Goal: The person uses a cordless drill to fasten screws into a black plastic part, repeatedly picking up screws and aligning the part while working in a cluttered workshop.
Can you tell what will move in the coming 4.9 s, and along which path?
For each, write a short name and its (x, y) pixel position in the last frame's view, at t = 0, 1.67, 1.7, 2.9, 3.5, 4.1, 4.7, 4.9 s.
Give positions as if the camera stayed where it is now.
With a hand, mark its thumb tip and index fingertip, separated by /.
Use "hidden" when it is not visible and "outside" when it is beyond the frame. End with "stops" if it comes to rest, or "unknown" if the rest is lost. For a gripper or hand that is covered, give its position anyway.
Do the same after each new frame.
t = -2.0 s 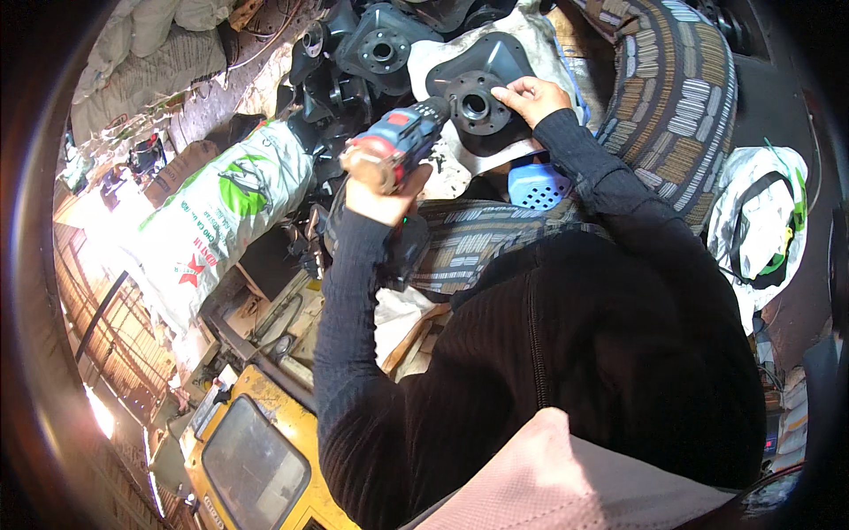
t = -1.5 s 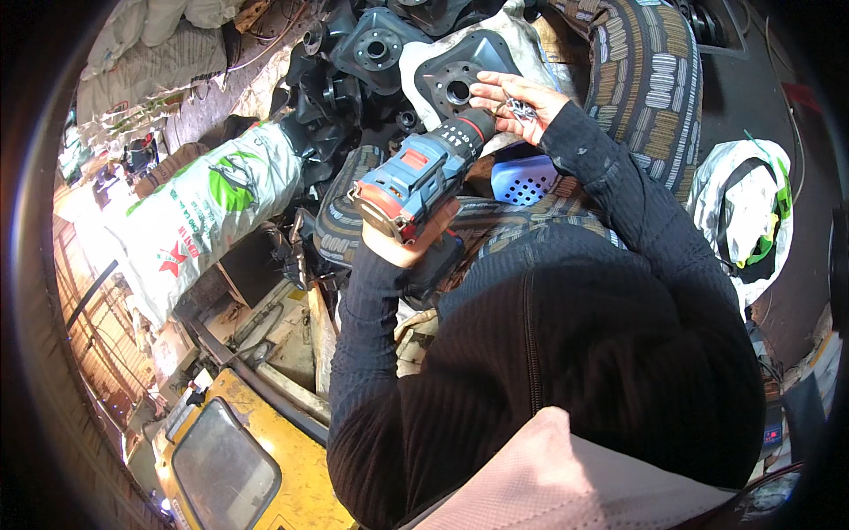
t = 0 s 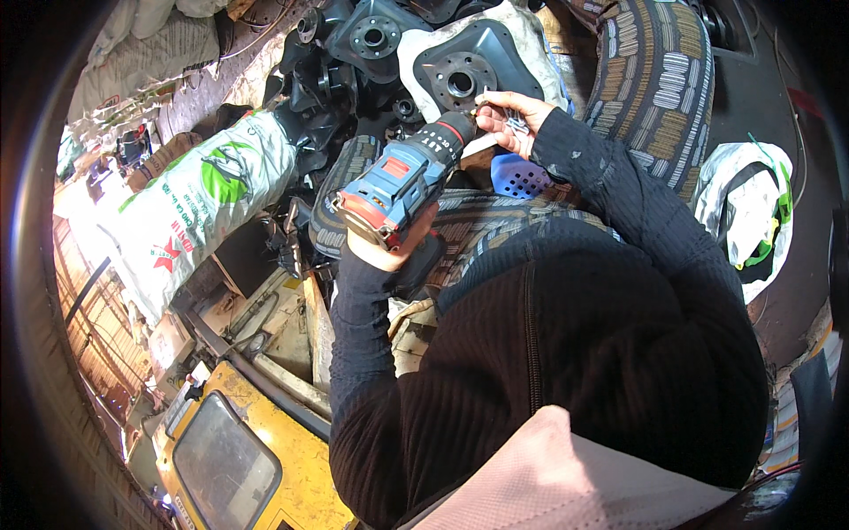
blue and red cordless drill: (402, 183) (430, 138) (430, 138) (417, 196) (393, 204) (413, 199) (399, 160) (406, 158)
handful of silver screws: (516, 126) hidden hidden (514, 116) (504, 137) (489, 137) hidden hidden
left hand: (427, 208)/(423, 194) (444, 160)/(442, 124) (445, 158)/(441, 123) (442, 228)/(437, 201) (425, 239)/(415, 213) (428, 222)/(417, 196) (412, 199)/(402, 153) (416, 185)/(425, 146)
right hand: (493, 95)/(479, 104) (477, 121)/(481, 130) (475, 117)/(480, 128) (502, 90)/(480, 82) (485, 112)/(470, 117) (469, 116)/(462, 118) (511, 93)/(504, 98) (493, 85)/(494, 87)

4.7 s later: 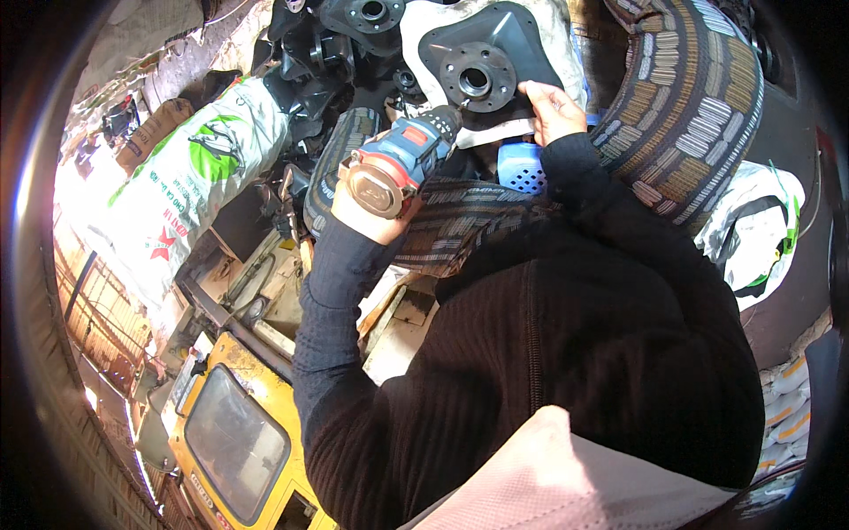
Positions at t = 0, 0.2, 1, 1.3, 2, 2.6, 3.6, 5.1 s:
blue and red cordless drill: (402, 159) (410, 161) (418, 186) (437, 201) (450, 205) (394, 134) (401, 119) (437, 233)
black square plastic part with flange: (486, 64) (484, 61) (484, 63) (484, 63) (484, 63) (488, 61) (484, 67) outside
handful of silver screws: hidden hidden (554, 96) (542, 116) (527, 116) hidden hidden hidden
left hand: (415, 202)/(405, 152) (420, 189)/(430, 148) (447, 221)/(431, 182) (465, 239)/(448, 200) (468, 230)/(455, 189) (412, 158)/(404, 138) (407, 148)/(416, 103) (443, 255)/(416, 219)
right hand: (529, 87)/(520, 89) (510, 75)/(510, 75) (546, 75)/(531, 57) (531, 94)/(508, 75) (522, 89)/(499, 81) (527, 85)/(516, 80) (501, 95)/(500, 92) unknown

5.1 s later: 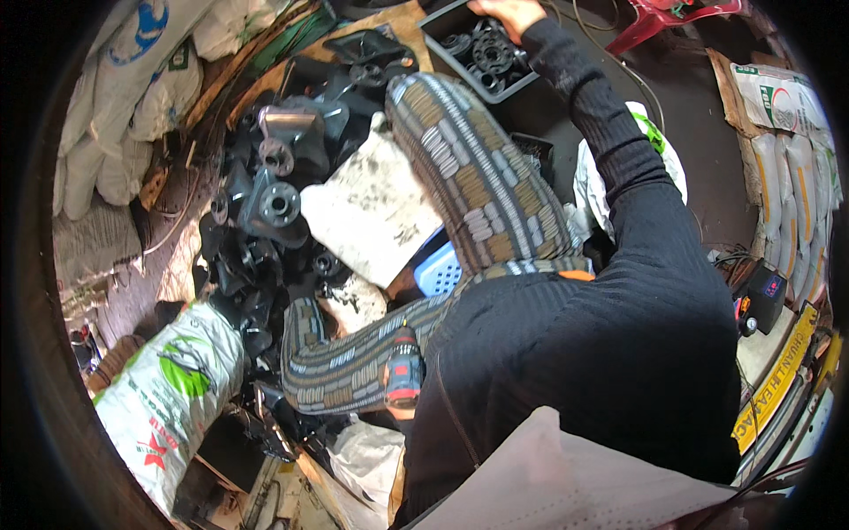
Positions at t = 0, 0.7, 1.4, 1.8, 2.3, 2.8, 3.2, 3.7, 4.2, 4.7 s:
blue and red cordless drill: (403, 371) (427, 374) (427, 374) (427, 374) (427, 374) (427, 374) (424, 369) (406, 373) (348, 331) (373, 316)
round black flange with holes: hidden hidden (393, 166) (384, 150) (376, 99) (364, 195) (366, 196) (363, 199) stops
black square plastic part: hidden hidden (389, 383) (417, 429) (316, 203) (367, 201) stops
left hand: (418, 386)/(380, 368) (340, 386)/(316, 365) (413, 360)/(399, 357) (387, 417)/(378, 407) (322, 269)/(316, 247) (352, 254)/(344, 245) (427, 400)/(400, 372) (425, 379)/(389, 365) (381, 345)/(356, 331) (401, 325)/(368, 302)
right hand: (468, 10)/(463, 4) (476, 45)/(486, 41) (399, 149)/(408, 151) (399, 132)/(397, 137) (400, 90)/(412, 101) (372, 182)/(386, 180) (375, 185)/(391, 178) (375, 190)/(393, 183) (395, 182)/(378, 190) (394, 199)/(379, 199)

